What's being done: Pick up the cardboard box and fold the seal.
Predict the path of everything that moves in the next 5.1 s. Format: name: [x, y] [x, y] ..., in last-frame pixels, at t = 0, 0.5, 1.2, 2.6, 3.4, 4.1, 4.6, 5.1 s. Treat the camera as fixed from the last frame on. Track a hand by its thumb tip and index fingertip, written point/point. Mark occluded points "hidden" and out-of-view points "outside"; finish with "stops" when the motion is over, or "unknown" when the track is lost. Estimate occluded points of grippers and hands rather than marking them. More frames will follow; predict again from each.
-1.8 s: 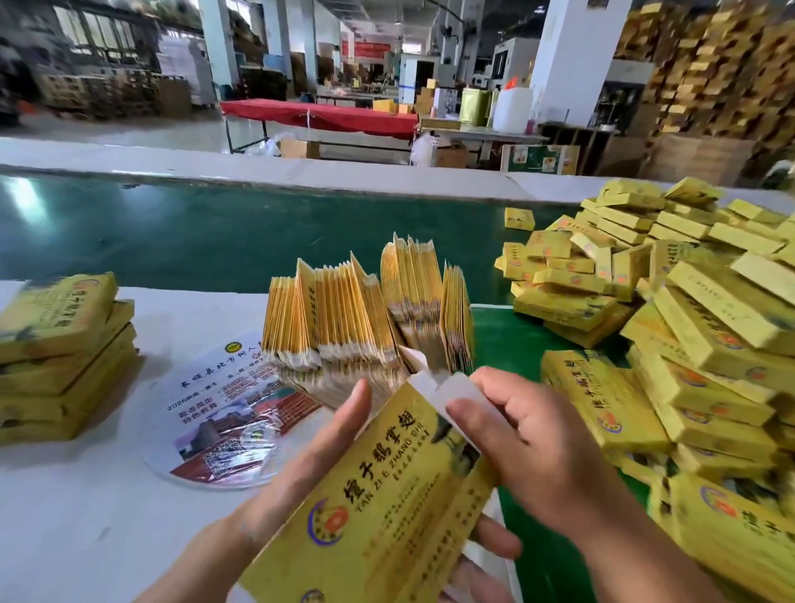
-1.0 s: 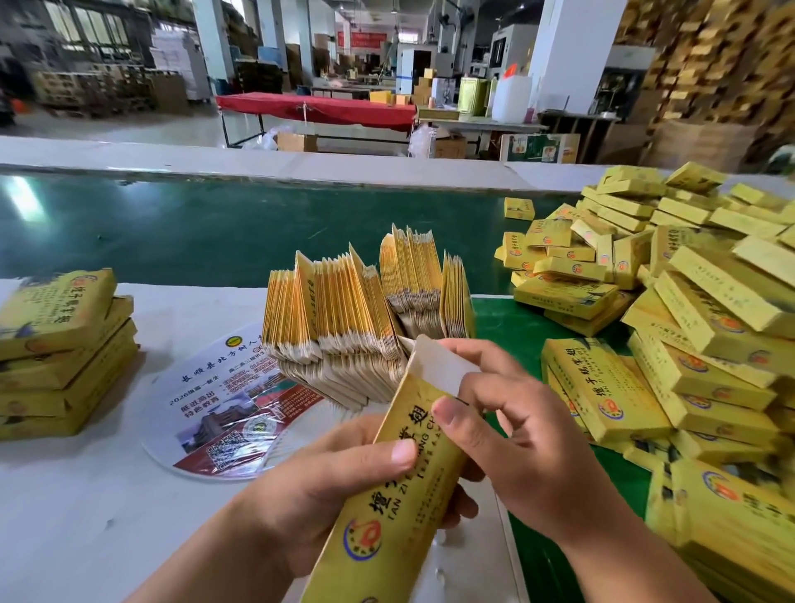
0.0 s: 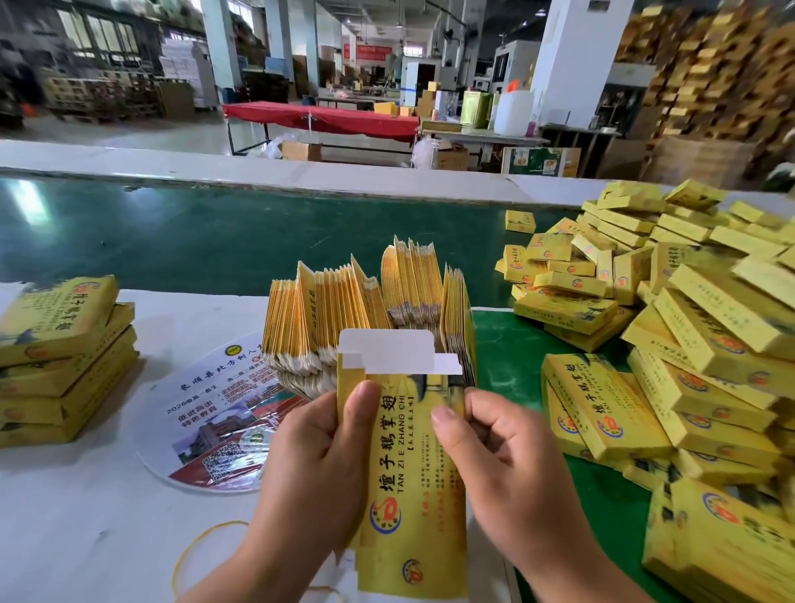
yellow cardboard box: [407, 472] [420, 466] [414, 484] [405, 501] [410, 502] [410, 461] [404, 443] [408, 454]
left hand: [365, 387]/[389, 409] [434, 428]/[429, 424] [423, 427]/[409, 379] [411, 434]/[410, 388] [398, 410]/[400, 410] [480, 511]/[398, 419] [440, 505]/[405, 383] [442, 513]/[413, 383]
right hand: [434, 413]/[458, 468] [447, 391]/[438, 417] [441, 412]/[453, 439] [432, 419]/[416, 382] [437, 418]/[418, 405] [437, 399]/[433, 400] [447, 396]/[440, 415] [442, 409]/[433, 430]

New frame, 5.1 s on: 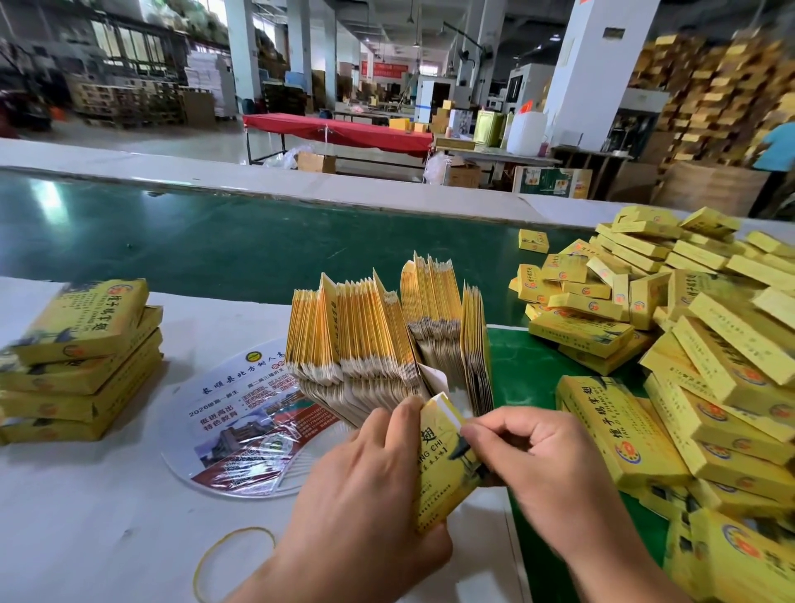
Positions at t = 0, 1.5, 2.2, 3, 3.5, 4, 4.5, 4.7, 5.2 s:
yellow cardboard box: [429, 470] [488, 471] [460, 451] [437, 449] [440, 456] [443, 461] [437, 465] [446, 449] [449, 455]
left hand: [461, 532]/[434, 399] [474, 550]/[468, 397] [418, 433]/[407, 386] [416, 427]/[413, 415] [407, 420]/[391, 347] [409, 428]/[414, 411] [428, 423]/[407, 370] [490, 487]/[440, 384] [453, 508]/[428, 402]
right hand: [462, 427]/[454, 447] [488, 396]/[477, 397] [464, 424]/[457, 390] [457, 422]/[458, 397] [467, 421]/[500, 356] [475, 431]/[461, 404] [460, 417]/[463, 411] [458, 419]/[467, 419] [464, 407]/[453, 413]

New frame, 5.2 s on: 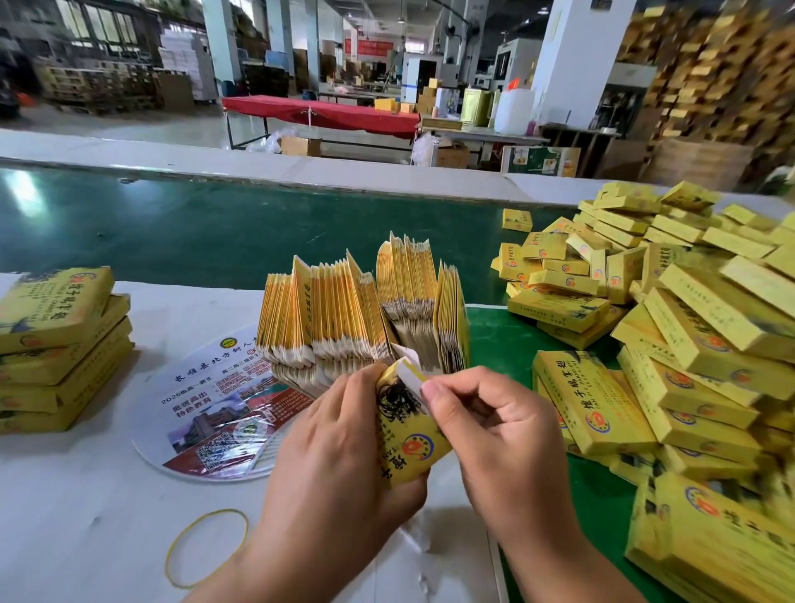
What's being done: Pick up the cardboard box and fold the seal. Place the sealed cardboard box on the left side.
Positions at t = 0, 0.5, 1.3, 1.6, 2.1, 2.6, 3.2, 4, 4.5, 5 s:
yellow cardboard box: [405, 429] [377, 420] [388, 455] [196, 455] [95, 419] [102, 385] [120, 388] stops
yellow cardboard box: hidden hidden hidden hidden hidden hidden [459, 341] [402, 424] [367, 473] [376, 480]
left hand: [423, 482]/[397, 380] [417, 442]/[372, 342] [450, 556]/[335, 360] [250, 538]/[170, 434] [197, 493]/[132, 437] [241, 441]/[170, 366] [405, 398]/[405, 405] [364, 323]/[415, 351] [430, 501]/[438, 397] [438, 452]/[462, 448]
right hand: [431, 384]/[419, 390] [397, 407]/[392, 356] [453, 395]/[446, 379] [380, 452]/[372, 436] [369, 469]/[363, 483] [431, 395]/[436, 411] [467, 375]/[464, 384] [519, 357]/[474, 358] [412, 433]/[403, 355] [436, 423]/[429, 406]

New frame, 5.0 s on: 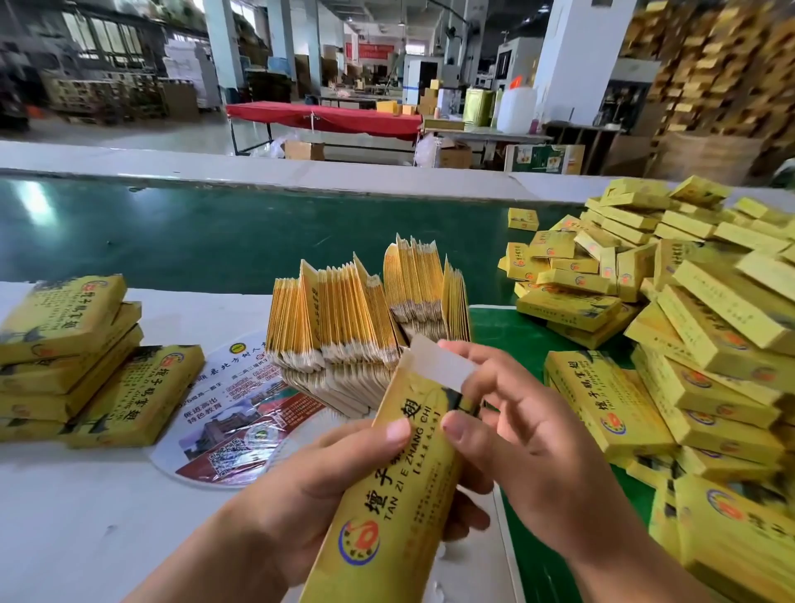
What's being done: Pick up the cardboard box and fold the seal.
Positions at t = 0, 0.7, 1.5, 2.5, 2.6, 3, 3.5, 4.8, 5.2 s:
yellow cardboard box: [391, 485] [416, 457] [421, 457] [431, 496] [435, 499] [432, 498] [424, 501] [412, 514] [408, 493]
left hand: [455, 457]/[477, 451] [412, 390]/[429, 417] [434, 416]/[417, 405] [449, 447]/[432, 394] [452, 453]/[427, 431] [437, 426]/[404, 419] [437, 430]/[407, 377] [422, 406]/[399, 412] [426, 415]/[399, 368]
right hand: [452, 426]/[442, 409] [434, 402]/[422, 444] [457, 380]/[454, 431] [464, 398]/[481, 451] [466, 397]/[488, 453] [442, 409]/[452, 397] [446, 411]/[436, 362] [441, 417]/[423, 408] [443, 405]/[442, 402]

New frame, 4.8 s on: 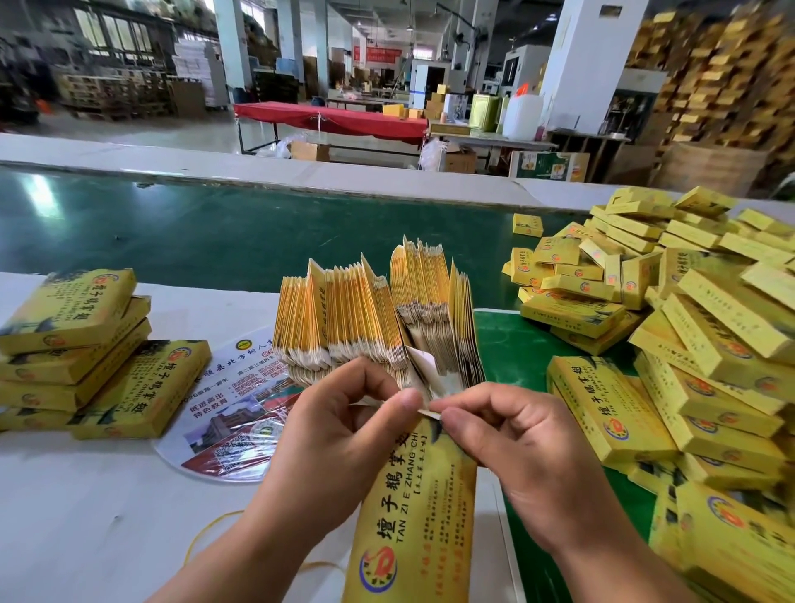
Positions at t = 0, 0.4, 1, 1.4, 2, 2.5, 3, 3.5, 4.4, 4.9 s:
yellow cardboard box: [416, 512] [412, 492] [414, 439] [421, 438] [394, 411] [475, 446] [420, 439] [424, 439] [418, 439] [414, 446]
left hand: [429, 406]/[405, 411] [431, 415]/[405, 368] [449, 494]/[413, 396] [446, 501]/[419, 391] [437, 453]/[393, 366] [469, 470]/[466, 399] [415, 429]/[411, 386] [400, 411]/[403, 381] [401, 403]/[398, 343] [395, 400]/[406, 393]
right hand: [447, 417]/[428, 408] [448, 406]/[447, 402] [455, 392]/[440, 399] [465, 391]/[456, 413] [418, 415]/[413, 361] [486, 381]/[469, 393] [453, 410]/[443, 383] [448, 403]/[483, 372] [451, 406]/[456, 380] [450, 409]/[440, 381]

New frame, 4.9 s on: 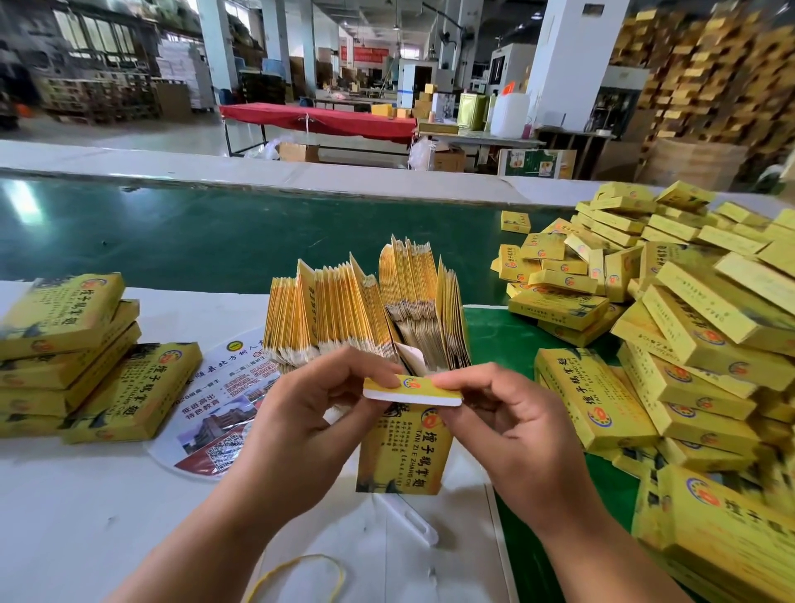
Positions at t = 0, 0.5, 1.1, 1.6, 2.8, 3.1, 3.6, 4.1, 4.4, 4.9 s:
yellow cardboard box: [405, 438] [406, 438] [410, 421] [415, 424] [393, 420] [395, 429] [397, 427] [404, 440] [396, 432] [403, 429]
left hand: [386, 393]/[396, 386] [398, 399]/[399, 365] [434, 457]/[405, 381] [445, 469]/[412, 379] [430, 454]/[397, 361] [420, 467]/[396, 376] [442, 473]/[410, 350] [445, 468]/[437, 371] [443, 440]/[412, 378] [385, 375]/[414, 381]
right hand: [439, 400]/[429, 374] [430, 406]/[433, 389] [417, 395]/[425, 397] [439, 385]/[437, 408] [419, 421]/[395, 386] [419, 428]/[397, 398] [422, 419]/[398, 393] [411, 409]/[414, 422] [415, 412]/[391, 380] [425, 406]/[407, 380]

